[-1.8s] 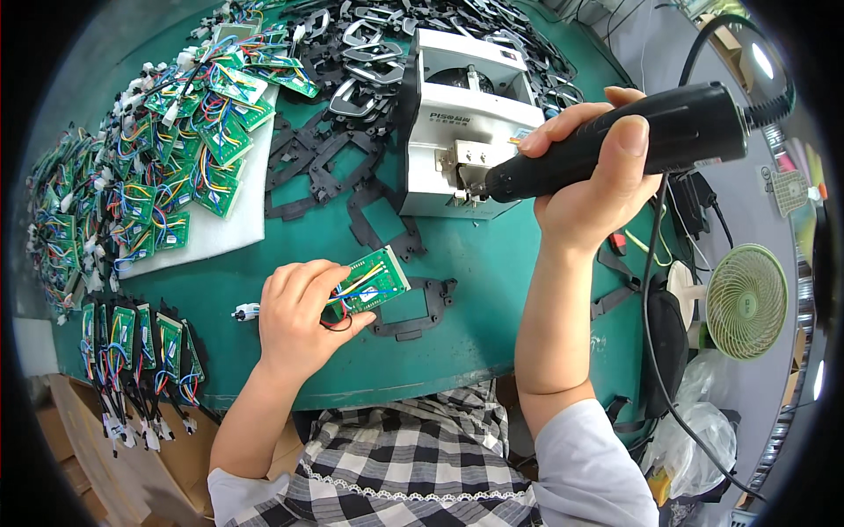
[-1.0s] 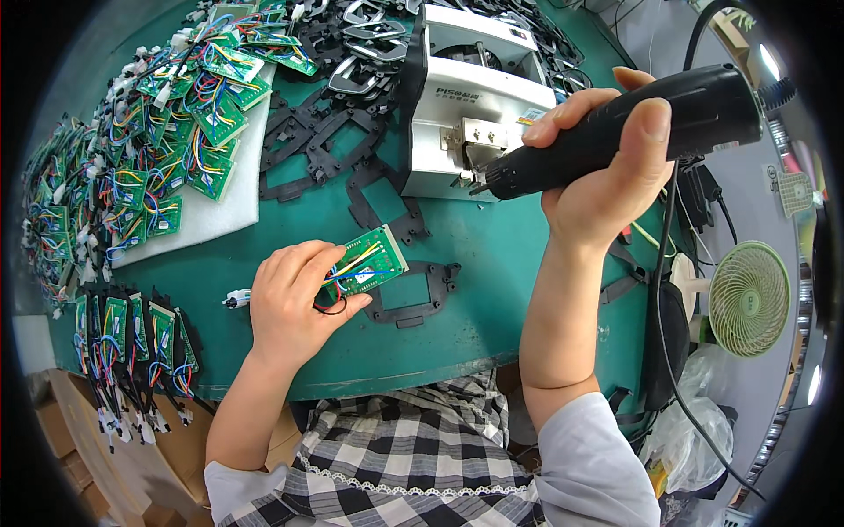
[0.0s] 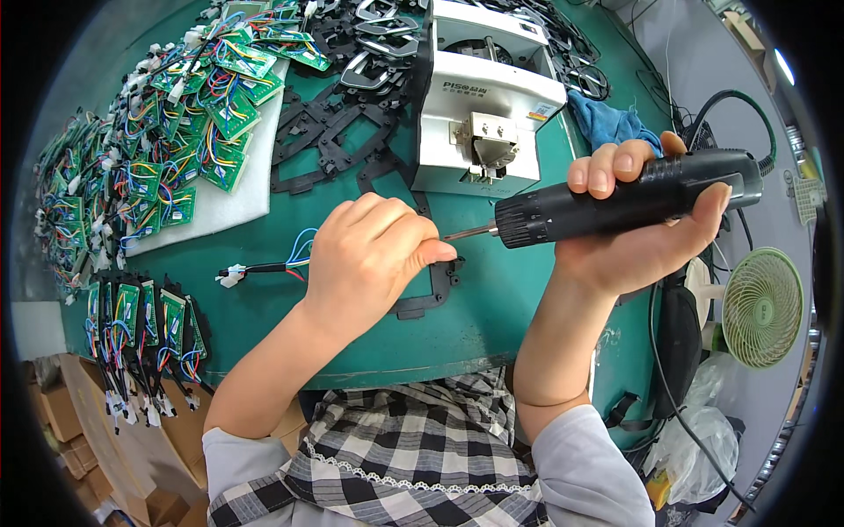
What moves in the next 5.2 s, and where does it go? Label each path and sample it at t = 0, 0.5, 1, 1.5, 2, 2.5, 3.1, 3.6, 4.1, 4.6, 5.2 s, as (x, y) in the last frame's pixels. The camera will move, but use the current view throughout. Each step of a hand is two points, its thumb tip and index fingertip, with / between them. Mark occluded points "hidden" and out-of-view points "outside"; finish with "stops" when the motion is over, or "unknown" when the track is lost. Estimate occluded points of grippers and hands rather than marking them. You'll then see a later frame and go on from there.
black electric screwdriver: (622, 199) (609, 195) (612, 193) (590, 186) (585, 184) (564, 174) (561, 158) (572, 178) (579, 181) (591, 183) (594, 184)
green circuit board with wires: (355, 248) (348, 243) (348, 243) (348, 243) (348, 243) (348, 243) (348, 243) (348, 243) (348, 243) (344, 237) (405, 294)
left hand: (449, 256)/(421, 241) (451, 268)/(430, 252) (375, 14)/(356, 3) (371, 36)/(358, 26) (473, 49)/(489, 23) (372, 70)/(389, 56) (344, 65)/(323, 64) (261, 205)/(255, 194) (353, 304)/(317, 229) (339, 268)/(318, 241) (393, 326)/(378, 298)
right hand: (726, 202)/(668, 135) (708, 184)/(644, 125) (673, 178)/(631, 151) (636, 168)/(600, 151) (619, 166)/(587, 155) (596, 144)/(562, 139) (603, 135)/(562, 126) (621, 147)/(585, 134) (631, 149)/(594, 134) (646, 152)/(603, 135) (653, 154)/(614, 138)

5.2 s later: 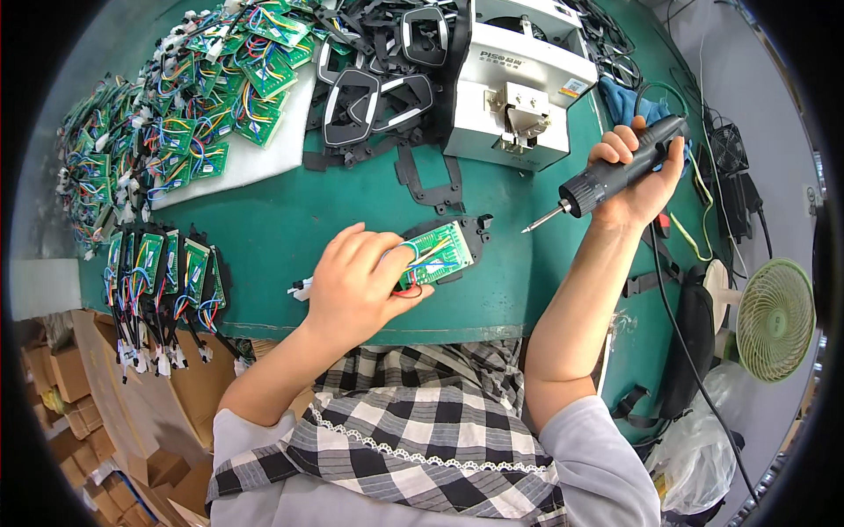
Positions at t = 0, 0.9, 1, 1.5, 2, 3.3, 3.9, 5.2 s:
black electric screwdriver: (622, 167) (623, 166) (625, 165) (601, 165) (562, 162) (617, 161) (579, 232) (571, 128)
green circuit board with wires: (433, 256) (425, 246) (426, 246) (429, 247) (428, 247) (438, 239) (437, 239) (443, 242)
left hand: (417, 288)/(406, 257) (405, 271)/(402, 236) (404, 270)/(402, 238) (405, 272)/(403, 241) (405, 274)/(405, 243) (413, 267)/(397, 228) (404, 267)/(398, 229) (411, 269)/(414, 235)
right hand: (681, 145)/(644, 124) (688, 143)/(640, 116) (688, 144)/(641, 115) (653, 157)/(603, 103) (537, 193)/(528, 114) (638, 156)/(608, 92) (562, 268)/(555, 172) (623, 97)/(563, 58)

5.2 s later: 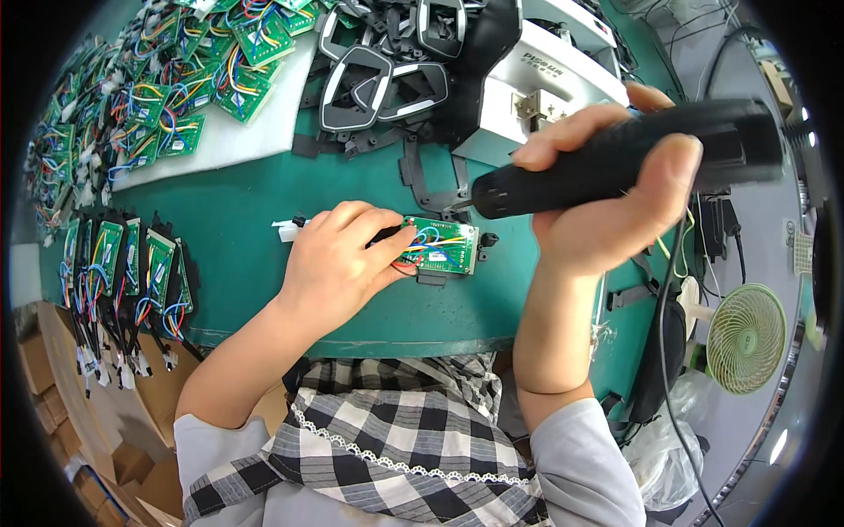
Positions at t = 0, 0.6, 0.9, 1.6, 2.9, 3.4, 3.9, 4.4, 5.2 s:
black electric screwdriver: (622, 159) (523, 102) (540, 111) (663, 149) (527, 176) (563, 156) (545, 172) (548, 169) (664, 233)
green circuit board with wires: (439, 246) (437, 249) (441, 249) (435, 247) (433, 247) (445, 264) (447, 264) (449, 259) (444, 248)
black plastic mounting bracket: (446, 249) (441, 255) (445, 254) (442, 250) (437, 256) (451, 267) (450, 267) (454, 263) (448, 253)
left hand: (400, 272)/(408, 236) (402, 271)/(411, 237) (403, 271)/(410, 237) (396, 248)/(398, 231) (393, 249)/(405, 232) (407, 290)/(416, 252) (406, 288)/(416, 252) (409, 286)/(419, 251) (508, 264)/(500, 258)
right hand: (696, 153)/(617, 81) (437, 126)/(448, 66) (482, 125)/(480, 56) (729, 128)/(660, 71) (559, 228)/(519, 91) (641, 142)/(608, 84) (617, 182)/(559, 79) (593, 153)/(577, 77) (741, 246)/(715, 210)

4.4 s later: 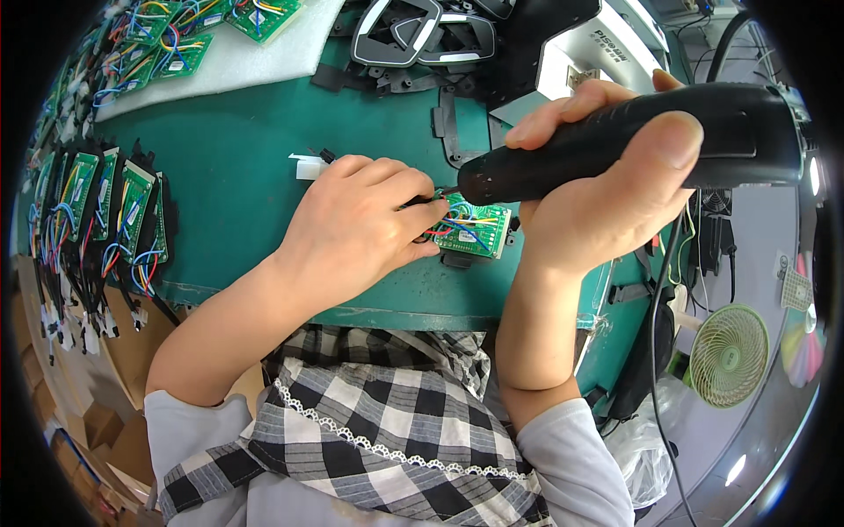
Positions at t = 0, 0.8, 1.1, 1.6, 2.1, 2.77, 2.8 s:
black electric screwdriver: (626, 145) (685, 236) (686, 284) (682, 325) (757, 191) (686, 149) (677, 140)
green circuit board with wires: (468, 225) (473, 212) (476, 205) (476, 205) (488, 224) (485, 219) (484, 217)
black plastic mounting bracket: (472, 231) (477, 218) (479, 212) (479, 212) (495, 229) (490, 223) (490, 221)
left hand: (418, 251)/(437, 212) (562, 238)/(541, 231) (479, 322)/(470, 315) (508, 339)/(522, 311) (429, 251)/(426, 180) (426, 241)/(436, 201) (426, 240)/(437, 201)
right hand: (706, 142)/(654, 67) (752, 265)/(736, 225) (741, 330)/(732, 267) (725, 362)/(721, 306) unknown

